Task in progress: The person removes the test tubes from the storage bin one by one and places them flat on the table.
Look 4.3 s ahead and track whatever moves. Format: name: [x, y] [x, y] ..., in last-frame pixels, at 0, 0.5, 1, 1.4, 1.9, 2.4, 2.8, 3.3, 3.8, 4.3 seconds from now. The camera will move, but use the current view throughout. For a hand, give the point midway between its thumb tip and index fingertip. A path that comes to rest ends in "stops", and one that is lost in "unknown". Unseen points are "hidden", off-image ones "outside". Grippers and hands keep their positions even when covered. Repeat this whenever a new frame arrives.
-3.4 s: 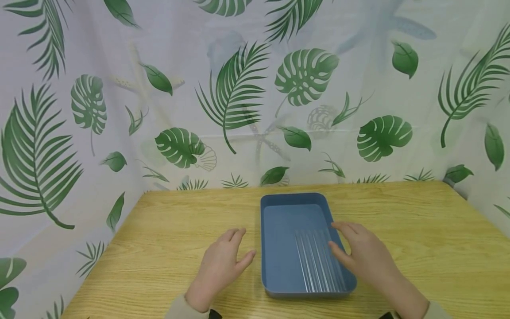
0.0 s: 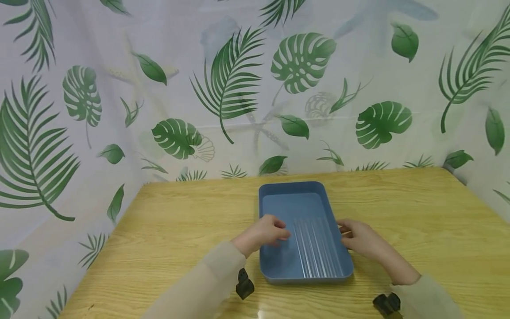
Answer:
left hand: [294, 224] [296, 227] [297, 228] [301, 229] [303, 229] [305, 234] [304, 234] [304, 234] [305, 232] [306, 226]

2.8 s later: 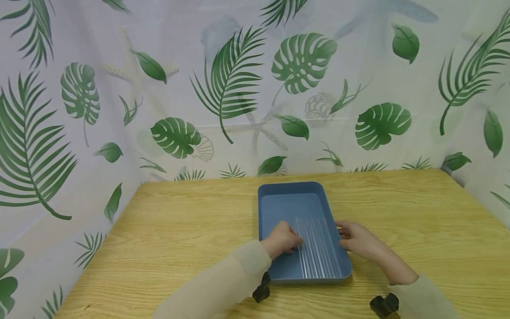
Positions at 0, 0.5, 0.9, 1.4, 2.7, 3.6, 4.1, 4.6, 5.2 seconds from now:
clear glass test tube: [301, 248] [301, 247] [301, 245] [301, 241] [300, 234] [283, 226] [261, 227] [243, 229] [242, 231]
left hand: [303, 235] [303, 234] [304, 233] [305, 227] [305, 221] [290, 214] [269, 214] [254, 216] [252, 218]

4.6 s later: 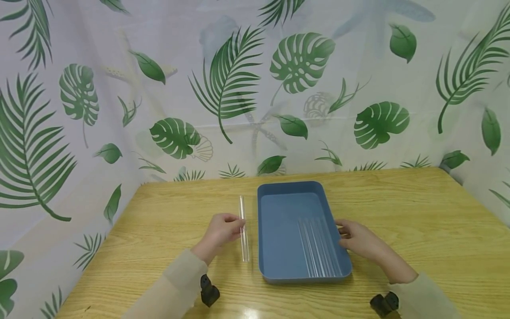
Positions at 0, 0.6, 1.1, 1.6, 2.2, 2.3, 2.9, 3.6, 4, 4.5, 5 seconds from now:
clear glass test tube: [243, 229] [242, 230] [242, 233] [245, 238] stops
left hand: [254, 216] [252, 218] [254, 222] [254, 226] [254, 226] [254, 226] [254, 227] stops

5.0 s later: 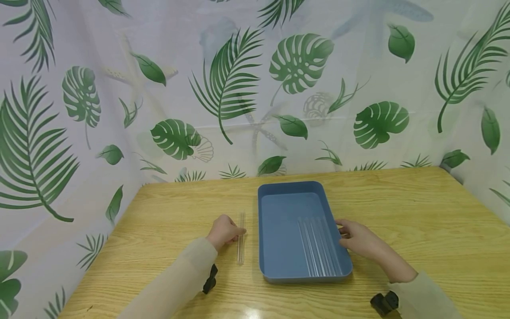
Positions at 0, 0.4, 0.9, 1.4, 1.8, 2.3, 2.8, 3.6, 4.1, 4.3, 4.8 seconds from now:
left hand: [251, 228] [249, 222] [264, 210] [279, 213] [290, 221] [301, 228] [307, 233] stops

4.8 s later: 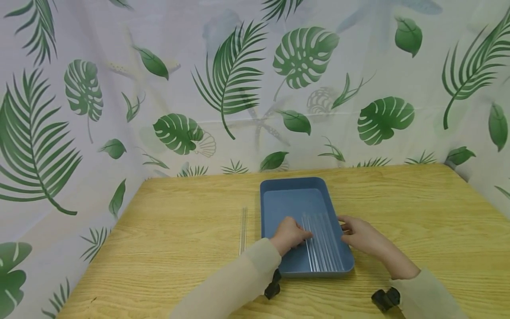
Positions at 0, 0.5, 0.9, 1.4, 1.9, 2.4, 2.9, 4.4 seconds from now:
clear glass test tube: [308, 242] [309, 240] [308, 239] [310, 238] [311, 237] [308, 232] [301, 226] [257, 223]
left hand: [311, 232] [312, 231] [312, 227] [313, 224] [315, 225] [313, 218] [306, 211] [266, 208]

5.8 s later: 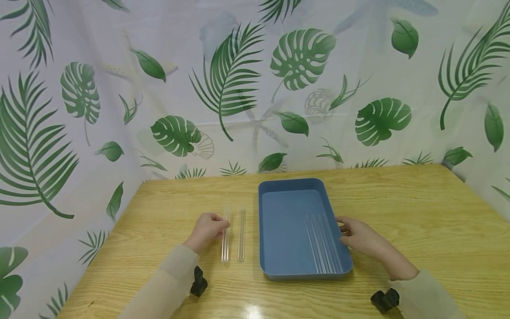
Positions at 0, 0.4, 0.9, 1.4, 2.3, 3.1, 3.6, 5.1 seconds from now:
left hand: [238, 219] [235, 221] [236, 223] [237, 222] [240, 221] [238, 222] [237, 218] [280, 213]

